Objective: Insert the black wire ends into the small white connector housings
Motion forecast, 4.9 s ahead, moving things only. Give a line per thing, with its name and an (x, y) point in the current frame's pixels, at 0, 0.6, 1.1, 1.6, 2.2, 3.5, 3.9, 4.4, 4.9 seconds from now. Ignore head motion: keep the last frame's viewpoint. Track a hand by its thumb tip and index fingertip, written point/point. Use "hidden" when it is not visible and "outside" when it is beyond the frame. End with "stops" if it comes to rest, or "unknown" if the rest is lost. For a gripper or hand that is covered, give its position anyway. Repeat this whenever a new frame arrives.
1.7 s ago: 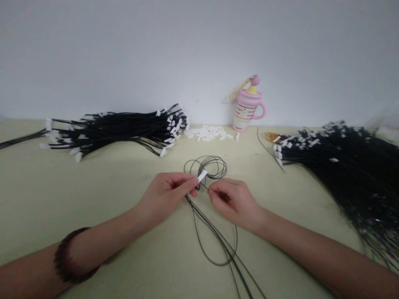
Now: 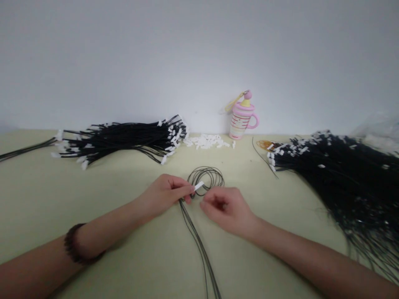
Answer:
black wire harness with white connectors: (198, 186) (199, 182) (194, 177) (191, 176) (193, 176) stops
left hand: (195, 188)/(192, 200) (197, 184)/(195, 198) (193, 178)/(193, 189) stops
right hand: (205, 204)/(208, 209) (197, 210)/(199, 219) (208, 214)/(196, 200) (289, 119)/(289, 127) (208, 192)/(210, 201) (207, 198)/(209, 207) (208, 195)/(205, 203) stops

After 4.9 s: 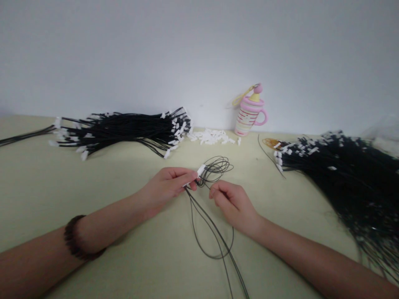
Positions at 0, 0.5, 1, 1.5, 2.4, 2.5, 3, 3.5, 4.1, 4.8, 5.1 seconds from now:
black wire harness with white connectors: (201, 171) (201, 172) (202, 174) (206, 184) (208, 187) (209, 187) (193, 159) (206, 215) (204, 182) (202, 179) (198, 178)
left hand: (199, 174)/(199, 184) (199, 174)/(201, 184) (199, 177)/(198, 191) (204, 188)/(203, 200) (206, 195)/(207, 202) (206, 196)/(208, 202) (189, 161)/(191, 168) (198, 218)/(191, 227) (201, 186)/(197, 200) (199, 180)/(197, 193) (200, 179)/(198, 190)
right hand: (215, 192)/(212, 202) (216, 190)/(214, 199) (216, 191)/(213, 200) (212, 199)/(211, 208) (211, 200)/(206, 204) (212, 202)/(206, 206) (211, 190)/(207, 190) (227, 173)/(219, 166) (199, 212)/(200, 222) (217, 213)/(203, 197) (320, 142)/(311, 137)

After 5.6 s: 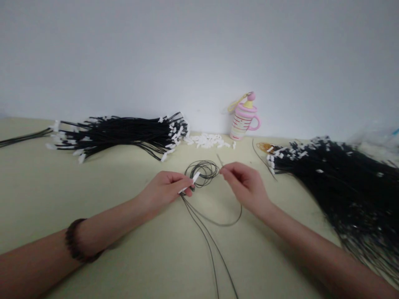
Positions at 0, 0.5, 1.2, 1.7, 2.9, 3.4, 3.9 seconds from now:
black wire harness with white connectors: (196, 178) (197, 177) (197, 177) (198, 179) (183, 171) (201, 207) (197, 178)
left hand: (195, 180)/(195, 188) (195, 180)/(196, 188) (194, 181)/(191, 196) (195, 182)/(192, 197) (179, 167)/(173, 178) (194, 210)/(188, 221) (195, 180)/(193, 193)
right hand: (225, 172)/(221, 175) (213, 198)/(212, 206) (213, 200)/(212, 207) (213, 200)/(212, 208) (207, 196)/(203, 196) (227, 171)/(221, 162) (195, 218)/(195, 218)

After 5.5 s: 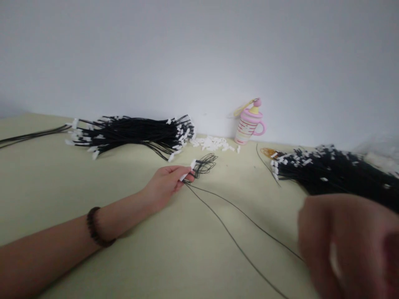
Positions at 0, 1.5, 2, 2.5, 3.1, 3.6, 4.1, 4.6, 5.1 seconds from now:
black wire harness with white connectors: (194, 167) (192, 165) (194, 167) (195, 168) (204, 181) (207, 179) (210, 184) (201, 173) (195, 169)
left hand: (193, 168)/(194, 174) (191, 167)/(193, 171) (193, 168)/(195, 173) (193, 169)/(194, 175) (199, 180)/(196, 191) (203, 182)/(202, 194) (207, 188)/(205, 201) (197, 175)/(198, 180) (192, 171)/(194, 173)
right hand: outside/(315, 269) (233, 179)/(232, 186) (232, 177)/(232, 186) unknown

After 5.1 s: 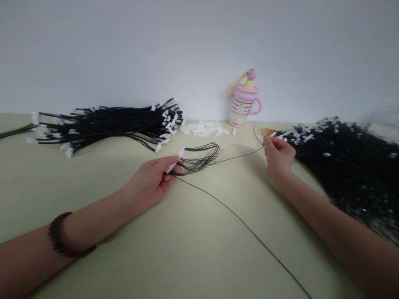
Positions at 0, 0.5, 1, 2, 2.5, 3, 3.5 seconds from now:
black wire harness with white connectors: (183, 157) (185, 159) (193, 164) (198, 169) (199, 171) (199, 170) (170, 140)
left hand: (179, 160)/(181, 162) (182, 160)/(183, 164) (191, 167)/(192, 178) (195, 175)/(195, 188) (195, 176)/(195, 190) (196, 175)/(195, 189) (157, 137)/(156, 150)
right hand: (265, 137)/(264, 140) (244, 142)/(243, 142) (202, 183)/(202, 184) (204, 185)/(205, 188) (205, 186)/(204, 190) (204, 185)/(202, 188) (202, 185)/(202, 190)

